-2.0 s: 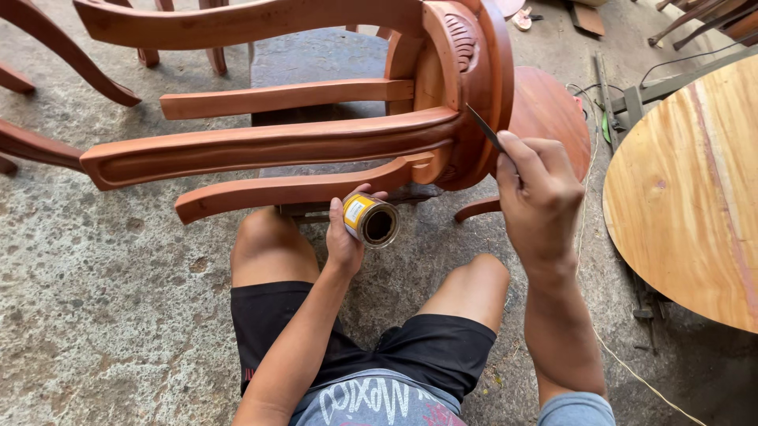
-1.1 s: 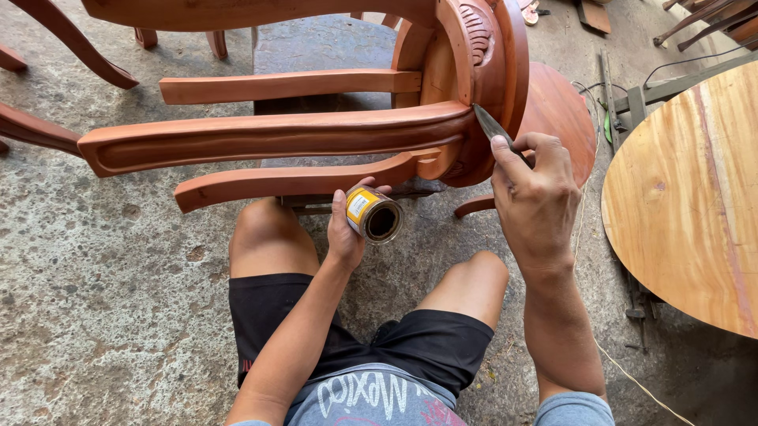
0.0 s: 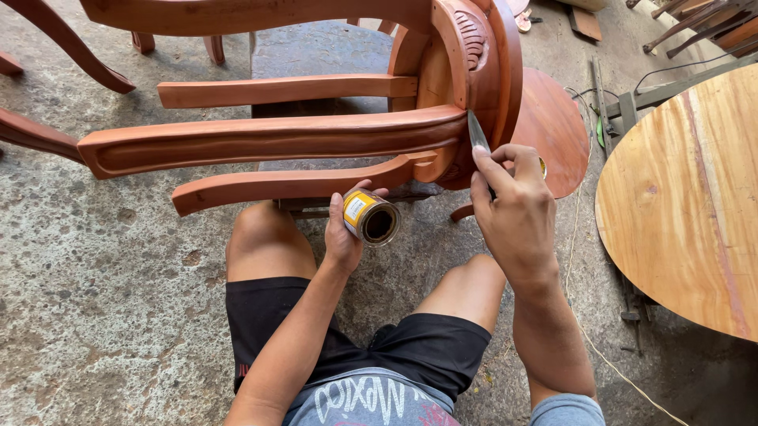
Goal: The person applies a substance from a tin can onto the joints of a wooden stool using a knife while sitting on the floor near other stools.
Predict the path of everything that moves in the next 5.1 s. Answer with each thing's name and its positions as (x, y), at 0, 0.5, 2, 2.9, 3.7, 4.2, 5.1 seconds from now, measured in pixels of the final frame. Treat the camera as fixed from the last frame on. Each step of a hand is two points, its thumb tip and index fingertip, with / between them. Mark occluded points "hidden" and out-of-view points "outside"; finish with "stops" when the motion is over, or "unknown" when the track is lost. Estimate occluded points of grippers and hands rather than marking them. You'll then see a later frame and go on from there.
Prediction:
small tin can with yellow label: (371, 218) (370, 219) (365, 219) (364, 218) (356, 214) (375, 232) (382, 221)
pointed metal knife: (481, 144) (495, 141) (490, 168) (473, 151) (437, 257) (433, 269) (431, 242)
left hand: (332, 193)/(368, 182) (332, 195)/(367, 184) (326, 195)/(362, 182) (326, 195)/(361, 182) (319, 198)/(361, 194) (337, 214)/(364, 199) (349, 209)/(365, 195)
right hand: (478, 172)/(478, 148) (498, 169)/(493, 146) (497, 181)/(497, 159) (485, 176)/(480, 149) (439, 265)/(435, 247) (428, 270)/(432, 254) (428, 249)/(420, 241)

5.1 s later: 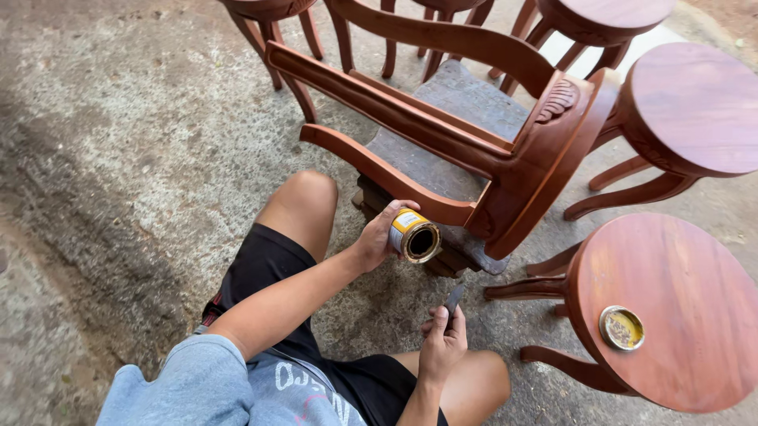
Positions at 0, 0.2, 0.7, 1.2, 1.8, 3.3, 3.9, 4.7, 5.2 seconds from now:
small tin can with yellow label: (415, 235) (414, 237) (423, 244) (408, 237) (411, 267) (358, 195) (354, 177) stops
pointed metal knife: (451, 308) (446, 303) (438, 299) (400, 305) (391, 291) (389, 184) (359, 163) (359, 162) (381, 146)
left hand: (395, 201)/(419, 207) (394, 204)/(417, 210) (407, 209)/(431, 217) (404, 197)/(437, 218) (407, 226)/(436, 247) (344, 164)/(381, 173) (328, 154)/(361, 158) (322, 153)/(356, 154) (327, 167)/(353, 162)
right hand: (442, 309)/(444, 300) (439, 312)/(441, 301) (429, 303)/(427, 301) (388, 301)/(398, 300) (392, 281)/(401, 275) (394, 194)/(394, 171) (365, 178)/(364, 158) (364, 173)/(367, 158) (388, 158)/(385, 141)

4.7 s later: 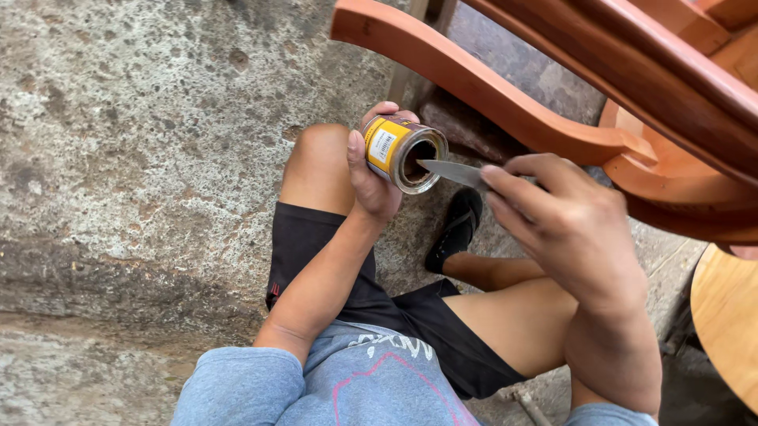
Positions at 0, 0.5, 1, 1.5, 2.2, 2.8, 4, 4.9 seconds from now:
small tin can with yellow label: (403, 153) (372, 116) (363, 109) stops
pointed metal knife: (471, 178) (462, 108) (408, 80) (411, 65) (412, 57) (407, 59) (416, 61) (412, 64)
left hand: (346, 133)/(391, 107) (324, 119)/(362, 97) (320, 118)/(362, 97) (324, 116)/(368, 99) stops
right hand: (492, 199)/(489, 173) (481, 127)/(476, 105) (428, 100)/(415, 84) (429, 89)/(417, 73) (432, 84)/(413, 59) (425, 83)/(406, 63) (434, 90)/(412, 64) (430, 95)/(410, 69)

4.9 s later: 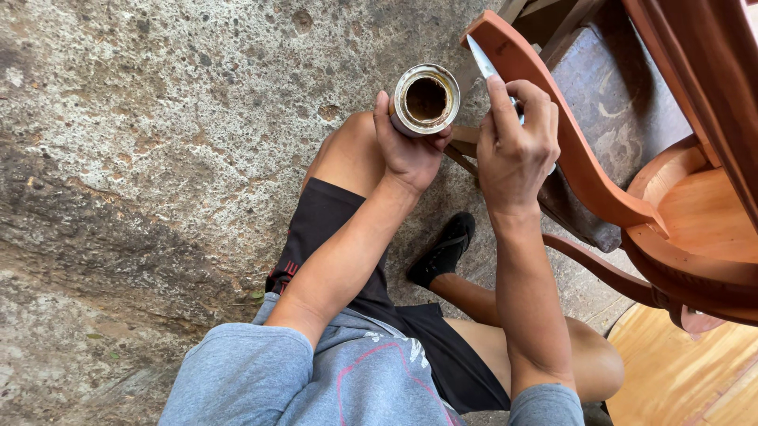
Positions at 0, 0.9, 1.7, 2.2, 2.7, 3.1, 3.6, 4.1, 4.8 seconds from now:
small tin can with yellow label: (424, 101) (423, 104) (423, 107) (424, 105) (424, 106) (423, 107) (421, 112) (401, 106) (458, 174)
pointed metal knife: (493, 75) (515, 83) (508, 87) (517, 82) (519, 86) (523, 82) (503, 93) (479, 193) (561, 373)
left hand: (378, 91)/(429, 91) (378, 96)/(429, 93) (378, 97)/(431, 96) (379, 95)/(433, 96) (379, 96)/(432, 94) (378, 98)/(431, 98) (378, 98)/(429, 99) (365, 88)/(420, 80) (447, 123)/(489, 143)
right hand: (494, 110)/(492, 78) (515, 117)/(517, 86) (511, 119)/(511, 86) (519, 118)/(517, 83) (517, 120)/(520, 84) (519, 113)/(523, 82) (509, 117)/(506, 90) (485, 221)/(489, 193) (543, 367)/(549, 367)

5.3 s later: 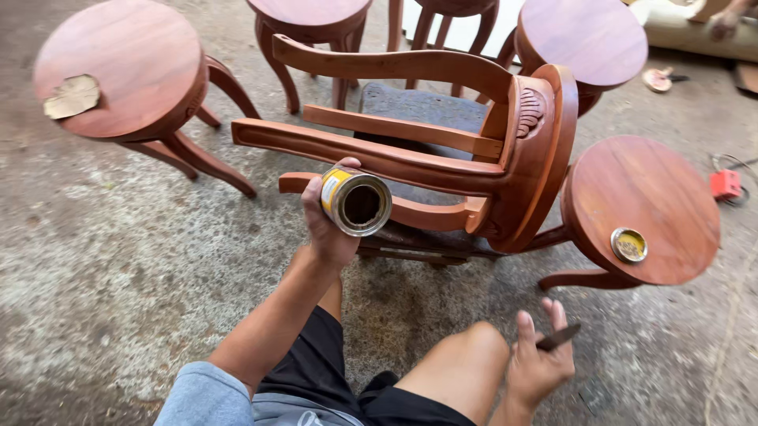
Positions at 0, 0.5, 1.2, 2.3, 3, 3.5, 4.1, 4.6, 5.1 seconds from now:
small tin can with yellow label: (355, 201) (364, 190) (387, 227) (387, 230) (378, 226) (381, 231) (383, 234) (384, 238) (380, 228)
pointed metal knife: (558, 338) (513, 250) (523, 242) (354, 191) (427, 273) (398, 253) (421, 253) (412, 237) (434, 248)
reddish wooden stool with carved legs: (474, 154) (477, 149) (460, 145) (455, 141) (471, 147) (477, 144) stops
left hand: (313, 175)/(355, 163) (323, 169)/(358, 159) (362, 202)/(394, 216) (369, 199)/(393, 206) (356, 201)/(381, 222) (358, 203)/(384, 215) (361, 202)/(386, 211) (364, 204)/(388, 209) (355, 200)/(383, 205)
right hand: (522, 315)/(551, 307) (498, 229)/(528, 217) (507, 221)/(525, 215) (356, 173)/(364, 164) (417, 279)/(428, 272) (417, 276)/(404, 252) (430, 271)/(427, 251) (428, 256)/(417, 233) (445, 263)/(443, 241)

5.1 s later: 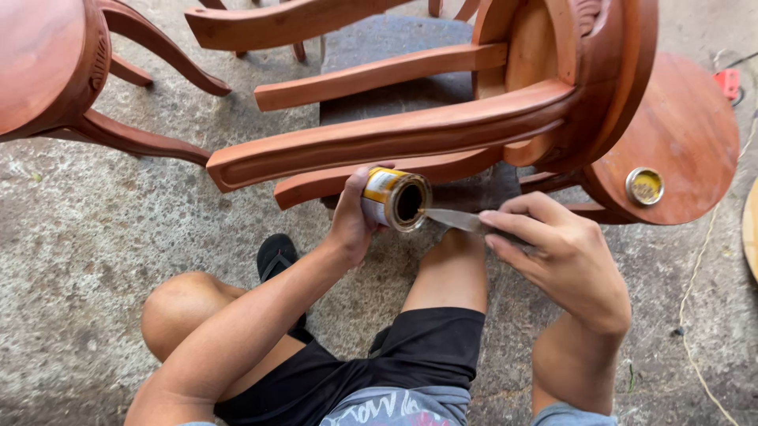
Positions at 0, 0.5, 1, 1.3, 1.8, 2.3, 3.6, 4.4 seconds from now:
pointed metal knife: (476, 224) (496, 163) (504, 150) (516, 153) (500, 155) (499, 147) (413, 160) (460, 155)
left hand: (363, 170)/(393, 169) (348, 165)/(387, 174) (353, 168)/(389, 169) (355, 171)/(390, 170) (355, 171)/(391, 170) (358, 174)/(395, 171) (369, 176)/(407, 178) (367, 175)/(402, 176)
right hand: (491, 239)/(486, 214) (516, 180)/(505, 161) (515, 166)/(504, 144) (513, 170)/(503, 146) (504, 171)/(490, 147) (512, 159)/(495, 137) (409, 176)/(385, 154) (473, 159)/(459, 144)

